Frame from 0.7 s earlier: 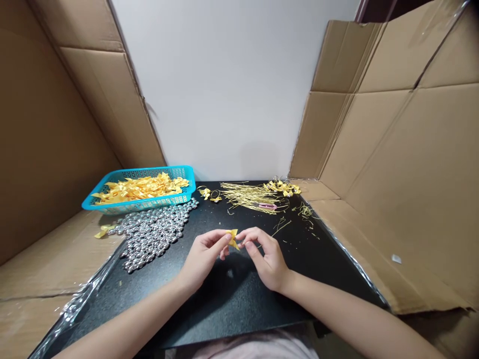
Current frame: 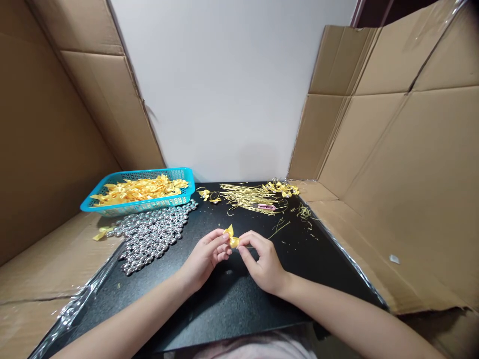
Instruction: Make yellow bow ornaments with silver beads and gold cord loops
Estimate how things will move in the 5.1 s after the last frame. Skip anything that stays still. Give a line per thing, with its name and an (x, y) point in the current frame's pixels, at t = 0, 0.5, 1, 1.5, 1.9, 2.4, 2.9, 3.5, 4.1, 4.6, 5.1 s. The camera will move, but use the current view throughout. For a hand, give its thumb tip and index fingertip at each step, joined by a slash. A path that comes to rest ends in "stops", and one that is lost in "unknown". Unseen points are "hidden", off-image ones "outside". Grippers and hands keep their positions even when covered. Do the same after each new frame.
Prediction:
left hand: (233, 237)/(228, 239) (234, 243)/(233, 245) (235, 243)/(225, 247) (235, 242)/(225, 248) (233, 244)/(225, 249) (233, 245)/(226, 250) (233, 244)/(227, 251) (228, 252)/(229, 258) (231, 248)/(228, 255) stops
right hand: (241, 247)/(239, 254) (243, 243)/(241, 251) (247, 239)/(247, 248) (238, 250)/(240, 257) stops

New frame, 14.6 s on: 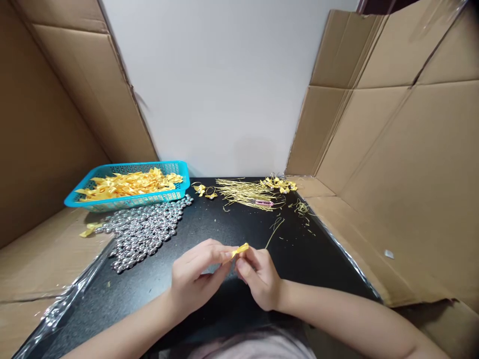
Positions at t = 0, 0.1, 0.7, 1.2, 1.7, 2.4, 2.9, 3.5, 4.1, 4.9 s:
yellow ribbon bow with gold cord: (239, 250) (240, 247) (242, 241) (237, 237) (234, 237) (236, 238) (237, 243) stops
left hand: (230, 259)/(235, 263) (230, 257)/(234, 258) (236, 250)/(238, 252) (235, 246)/(231, 252) (236, 241)/(234, 243) (233, 243)/(229, 246) (235, 249)/(229, 253) (235, 253)/(232, 256) (231, 252)/(231, 257) (228, 253)/(230, 264)
right hand: (238, 262)/(243, 274) (239, 261)/(243, 279) (238, 259)/(249, 282) (244, 254)/(256, 270) (242, 240)/(234, 238) (242, 244)/(251, 261) (239, 251)/(249, 268) (240, 253)/(256, 268) stops

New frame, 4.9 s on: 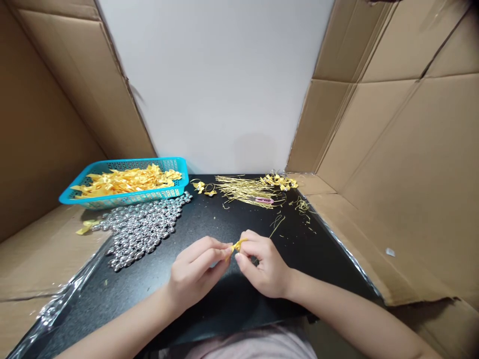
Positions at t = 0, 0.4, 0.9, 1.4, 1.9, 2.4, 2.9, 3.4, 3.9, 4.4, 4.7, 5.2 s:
left hand: (227, 252)/(229, 263) (228, 252)/(229, 261) (227, 252)/(230, 261) (228, 253)/(231, 262) (227, 254)/(228, 263) (235, 247)/(220, 252) (231, 249)/(223, 257) (229, 251)/(222, 261) (229, 251)/(224, 261) (228, 256)/(231, 270) (229, 259)/(233, 274) (227, 259)/(230, 276)

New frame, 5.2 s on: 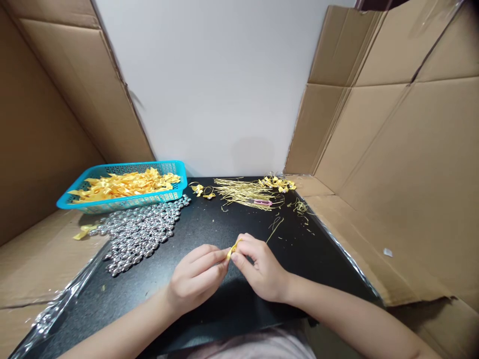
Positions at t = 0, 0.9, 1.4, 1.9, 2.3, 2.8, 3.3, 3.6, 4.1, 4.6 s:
left hand: (225, 262)/(228, 279) (229, 248)/(228, 246) (229, 250)/(233, 243) (231, 247)/(236, 239) (237, 254)/(240, 250) (238, 256)/(240, 257) (237, 253)/(236, 256) (234, 248)/(237, 248) (236, 252)/(237, 255) (234, 248)/(240, 242)
right hand: (232, 252)/(245, 270) (231, 256)/(226, 262) (232, 252)/(230, 256) (237, 243)/(234, 237) (232, 246)/(232, 251) (233, 248)/(231, 255) (230, 247)/(229, 248) (231, 244)/(229, 247) (231, 243)/(231, 254) (243, 229)/(243, 233)

